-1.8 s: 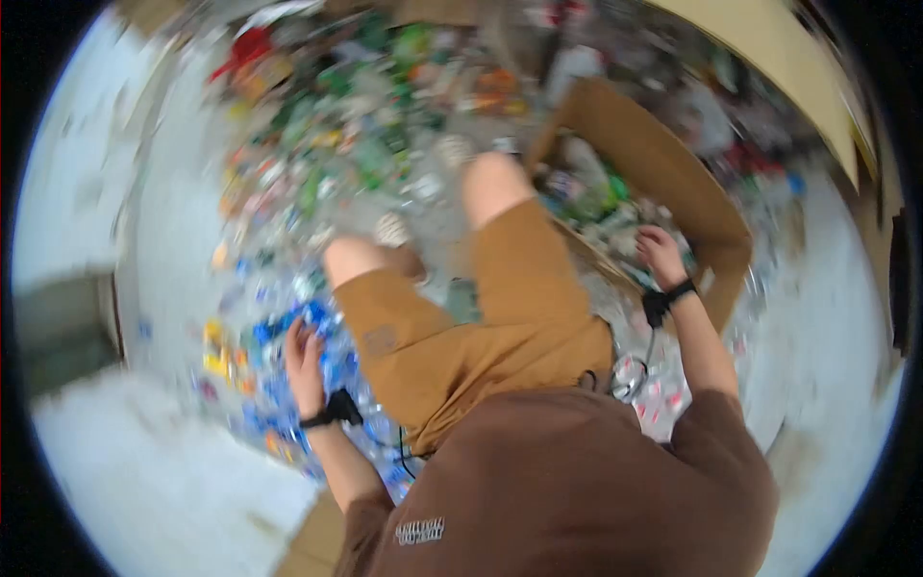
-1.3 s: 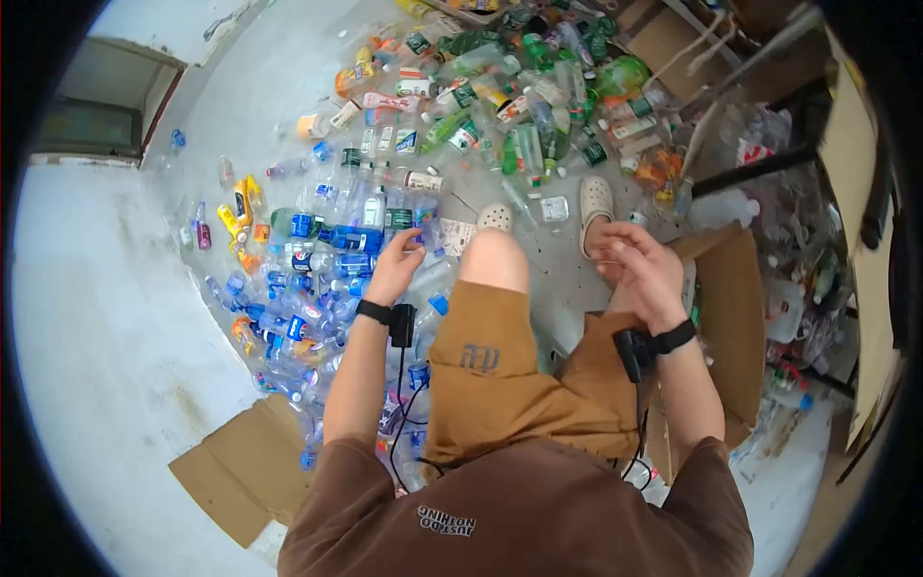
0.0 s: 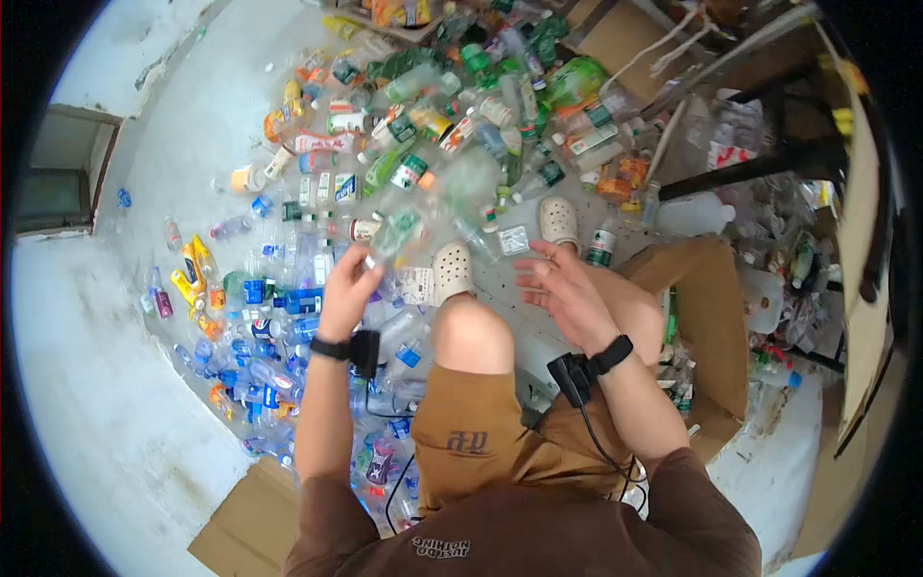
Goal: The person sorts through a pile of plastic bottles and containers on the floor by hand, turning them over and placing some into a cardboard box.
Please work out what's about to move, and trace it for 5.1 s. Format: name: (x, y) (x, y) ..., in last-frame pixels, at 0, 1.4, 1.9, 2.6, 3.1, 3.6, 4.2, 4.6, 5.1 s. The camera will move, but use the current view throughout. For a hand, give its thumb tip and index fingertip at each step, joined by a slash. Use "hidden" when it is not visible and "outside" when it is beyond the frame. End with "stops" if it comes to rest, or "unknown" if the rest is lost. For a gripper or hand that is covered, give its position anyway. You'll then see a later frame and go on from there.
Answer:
clear water bottle with green label and white cap: (427, 208) (681, 430) (678, 423) hidden hidden hidden hidden hidden hidden
clear square bottle with green and red neck label: (479, 183) (479, 183) (479, 183) (479, 183) (479, 183) (479, 183) (466, 172) (491, 171) (543, 164)
slim pale green transparent bottle: (473, 235) (473, 235) (473, 235) (473, 235) (473, 235) (473, 235) (473, 235) (473, 235) (457, 222)
left hand: (380, 271)/(378, 261) (392, 426)/(387, 396) (394, 431)/(386, 399) (432, 382)/(435, 346) (407, 259)/(410, 244) (482, 241)/(484, 225) (486, 217)/(484, 202) (502, 233)/(514, 204) (473, 231)/(485, 216)
right hand: (542, 270)/(534, 248) (686, 450)/(684, 447) (686, 440)/(685, 439) (697, 381)/(690, 365) (577, 261)/(560, 252) (542, 231)/(530, 227) (540, 227)/(531, 221) (521, 219)/(518, 219) (564, 204)/(554, 208)

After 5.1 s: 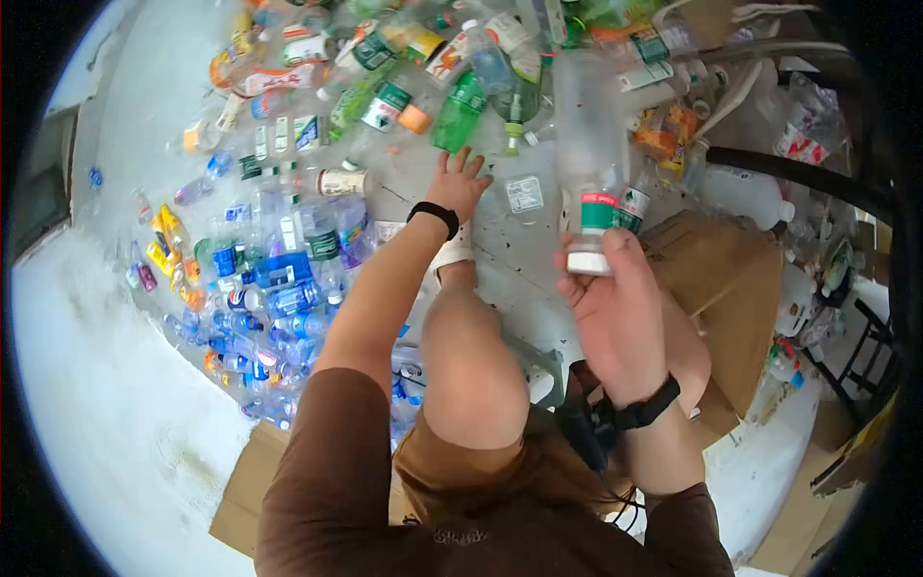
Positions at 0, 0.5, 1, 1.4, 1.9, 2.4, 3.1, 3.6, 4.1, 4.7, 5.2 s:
clear square bottle with green and red neck label: (591, 151) (566, 137) (705, 223) (715, 389) (712, 331) (712, 312) stops
slim pale green transparent bottle: (453, 182) (423, 164) (320, 368) (339, 404) (328, 411) (327, 501) (699, 471) (722, 418) (714, 429) hidden hidden
left hand: (470, 190)/(487, 170) (442, 203)/(455, 176) (334, 387)/(300, 363) (354, 419)/(318, 394) (345, 423)/(308, 398) (340, 487)/(293, 475) (530, 564)/outside unknown
right hand: (617, 233)/(598, 228) (614, 232)/(597, 221) (734, 443)/(734, 398) (706, 430)/(703, 427) (720, 398)/(716, 393) (694, 474)/(697, 454) (703, 487)/(711, 471) (721, 435)/(719, 429) (698, 438)/(697, 427) (707, 489)/(707, 462) (582, 352)/(557, 333)

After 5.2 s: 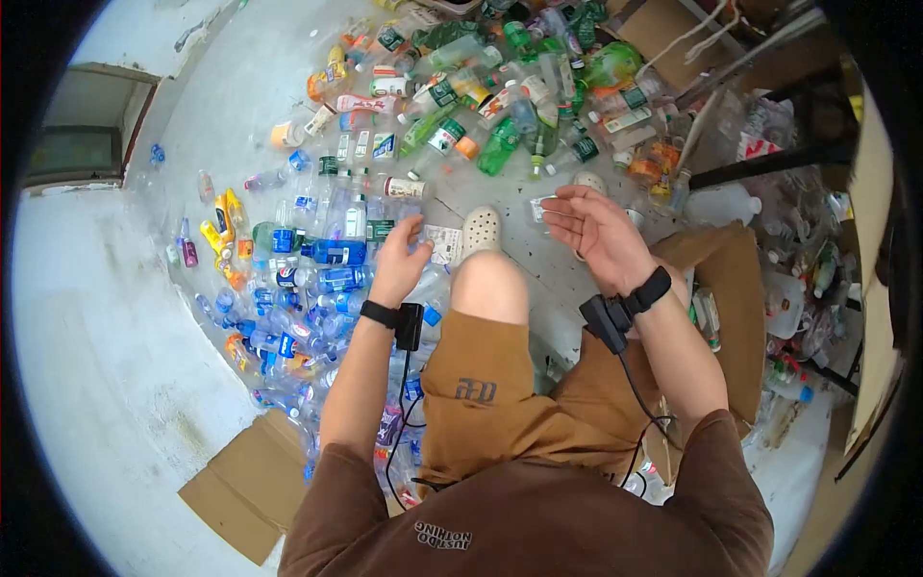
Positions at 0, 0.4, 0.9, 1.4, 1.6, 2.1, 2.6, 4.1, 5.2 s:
green Sprite bottle: (499, 146) (499, 146) (503, 144) (469, 182) (443, 150) (634, 383) (712, 350) hidden hidden
left hand: (428, 244)/(420, 217) (474, 207)/(475, 186) (488, 185)/(505, 168) (451, 236)/(460, 211) (414, 238)/(424, 223) (522, 405)/(549, 408) (418, 376)/(425, 349) (398, 344)/(396, 328) (384, 276)/(368, 271)
right hand: (578, 202)/(563, 196) (543, 184)/(532, 180) (543, 180)/(532, 175) (527, 191)/(518, 187) (580, 166)/(576, 160) (704, 414)/(719, 376) (717, 384)/(714, 379) (626, 286)/(612, 266) (546, 238)/(538, 235)

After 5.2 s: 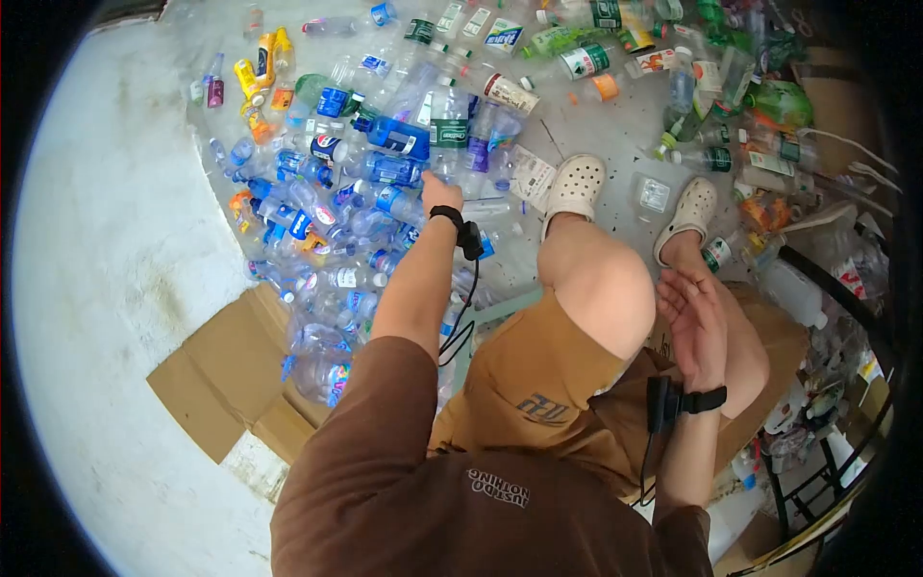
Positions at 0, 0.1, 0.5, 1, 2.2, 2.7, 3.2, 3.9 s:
large clear water bottle with dark green label: (450, 131) (442, 132) (423, 167) (622, 492) (733, 385) (717, 426) hidden hidden
left hand: (451, 188)/(431, 174) (445, 192)/(423, 176) (411, 263)/(384, 233) (520, 488)/(570, 497) (438, 415)/(414, 388) (442, 381)/(429, 349) (438, 316)/(436, 287) (511, 143)/(511, 120)
right hand: (693, 284)/(682, 269) (695, 288)/(684, 273) (700, 321)/(693, 299) (639, 571)/(714, 516) (720, 416)/(718, 411) (720, 442)/(724, 428) (730, 428)/(730, 403) (711, 243)/(701, 228)

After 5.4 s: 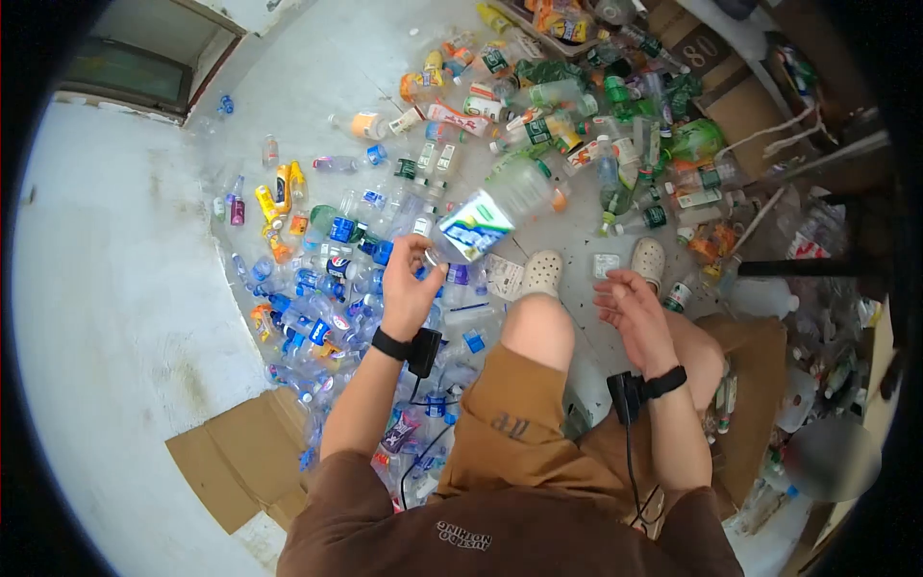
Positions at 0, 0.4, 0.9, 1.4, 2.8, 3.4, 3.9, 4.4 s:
green Sprite bottle: hidden (722, 374) (722, 374) (722, 374) (732, 355) (727, 376) stops
clear bottle with blue, white and green label: (490, 216) (570, 414) (744, 434) (704, 403) (688, 378) (688, 378) hidden hidden
left hand: (442, 270)/(428, 247) (469, 414)/(479, 435) (438, 405)/(432, 384) (430, 391)/(425, 365) (432, 394)/(432, 367) (457, 382)/(461, 357) (448, 383)/(451, 358) (435, 378)/(433, 356)
right hand: (620, 288)/(611, 274) (670, 434)/(658, 374) (739, 484)/(748, 461) (717, 442)/(716, 439) (714, 369)/(739, 363) (706, 406)/(724, 394) (692, 392)/(704, 384) (749, 400)/(749, 386)

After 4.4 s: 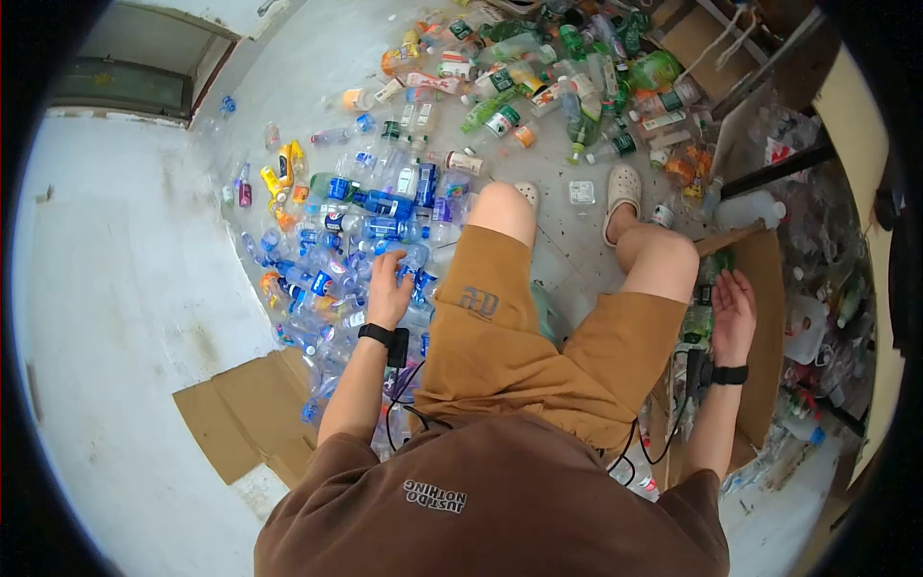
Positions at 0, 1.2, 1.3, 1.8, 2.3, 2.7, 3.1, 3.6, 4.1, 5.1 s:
clear bottle with cream and dark red label: (461, 162) (458, 157) (460, 159) (442, 144) (438, 192) (488, 272) (524, 303) (456, 221) (457, 172) (541, 82)
left hand: (406, 276)/(403, 254) (477, 168)/(484, 157) (486, 167)/(492, 158) (451, 149)/(455, 131) (367, 223)/(349, 176) (398, 308)/(394, 224) (444, 329)/(439, 246) (406, 277)/(394, 240) (437, 192)/(436, 196) (529, 98)/(512, 98)
right hand: (736, 285)/(734, 273) (555, 142)/(549, 144) (556, 142)/(550, 145) (557, 147)/(550, 148) (543, 180)/(542, 158) (601, 315)/(606, 277) (620, 353)/(629, 321) (632, 328)/(635, 294) (599, 204)/(592, 194) (540, 110)/(534, 108)

